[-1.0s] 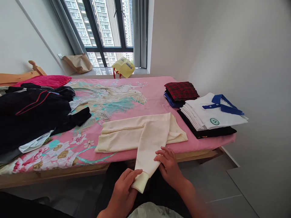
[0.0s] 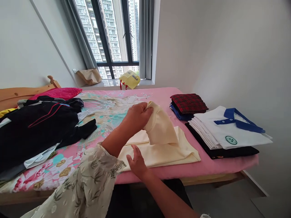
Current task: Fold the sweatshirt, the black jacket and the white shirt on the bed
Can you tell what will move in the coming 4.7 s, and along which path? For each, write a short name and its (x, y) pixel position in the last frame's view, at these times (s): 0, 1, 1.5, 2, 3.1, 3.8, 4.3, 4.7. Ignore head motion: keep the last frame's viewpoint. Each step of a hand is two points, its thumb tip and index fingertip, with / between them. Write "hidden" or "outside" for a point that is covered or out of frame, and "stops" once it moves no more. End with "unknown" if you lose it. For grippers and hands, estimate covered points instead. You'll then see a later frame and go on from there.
cream sweatshirt with blue print: (156, 144) (147, 149) (145, 149) (147, 148) (146, 150) (146, 147) stops
left hand: (153, 110)/(150, 117) (119, 133)/(118, 137) (110, 136)/(110, 139) (118, 140)/(121, 136) (144, 149)/(148, 142) (144, 149)/(148, 142) (146, 152)/(149, 143) (140, 139)/(142, 136)
right hand: (129, 156)/(131, 146) (168, 133)/(166, 129) (151, 152)/(148, 143) (142, 137)/(141, 132) (169, 127)/(166, 126) (173, 130)/(171, 130) (171, 128)/(169, 127) (144, 138)/(143, 134)

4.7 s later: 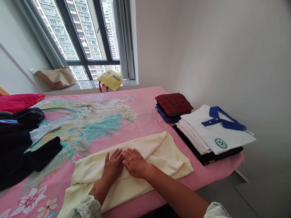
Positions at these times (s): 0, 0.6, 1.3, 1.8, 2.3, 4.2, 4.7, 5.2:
cream sweatshirt with blue print: (132, 170) (131, 172) (126, 174) (132, 172) (131, 174) (156, 156) (159, 154) (156, 154)
left hand: (122, 159)/(124, 153) (106, 158)/(107, 154) (93, 156)/(93, 158) (105, 163)/(102, 155) (76, 164)/(78, 157) (174, 150)/(168, 143) (175, 146)/(169, 139) (173, 145)/(168, 139)
right hand: (126, 159)/(125, 151) (147, 140)/(148, 141) (147, 137)/(148, 138) (135, 150)/(138, 143) (132, 152)/(134, 144) unknown

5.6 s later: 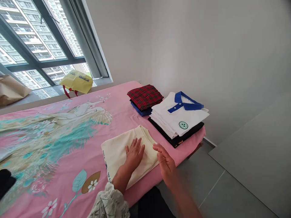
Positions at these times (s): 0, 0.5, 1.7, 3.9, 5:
cream sweatshirt with blue print: (129, 157) (131, 158) (121, 173) (98, 206) (101, 202)
left hand: (143, 146)/(141, 139) (135, 152)/(131, 143) (104, 187)/(109, 159) (67, 201)/(65, 185) outside
right hand: (159, 153)/(154, 148) (165, 169)/(163, 164) (148, 148)/(147, 139) (98, 179)/(103, 162) (139, 194)/(141, 177)

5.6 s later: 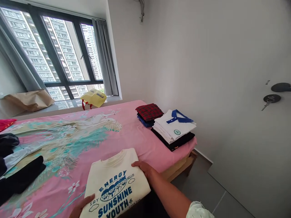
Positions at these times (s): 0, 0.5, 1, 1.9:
cream sweatshirt with blue print: (115, 185) (158, 138) (175, 121) (177, 119)
right hand: (133, 168)/(128, 173) (181, 131)/(173, 128) (183, 121)/(184, 121) (185, 119)/(190, 119)

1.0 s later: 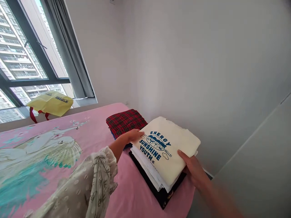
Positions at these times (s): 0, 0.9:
left hand: (148, 131)/(146, 133) (140, 131)/(138, 130)
right hand: (179, 150)/(180, 145) (183, 146)/(189, 142)

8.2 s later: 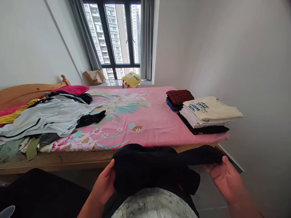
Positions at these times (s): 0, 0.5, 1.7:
black jacket with red stripes: (152, 168) (161, 166) (152, 177)
left hand: (117, 163)/(123, 155) (133, 151)/(136, 140) (133, 169)/(131, 141)

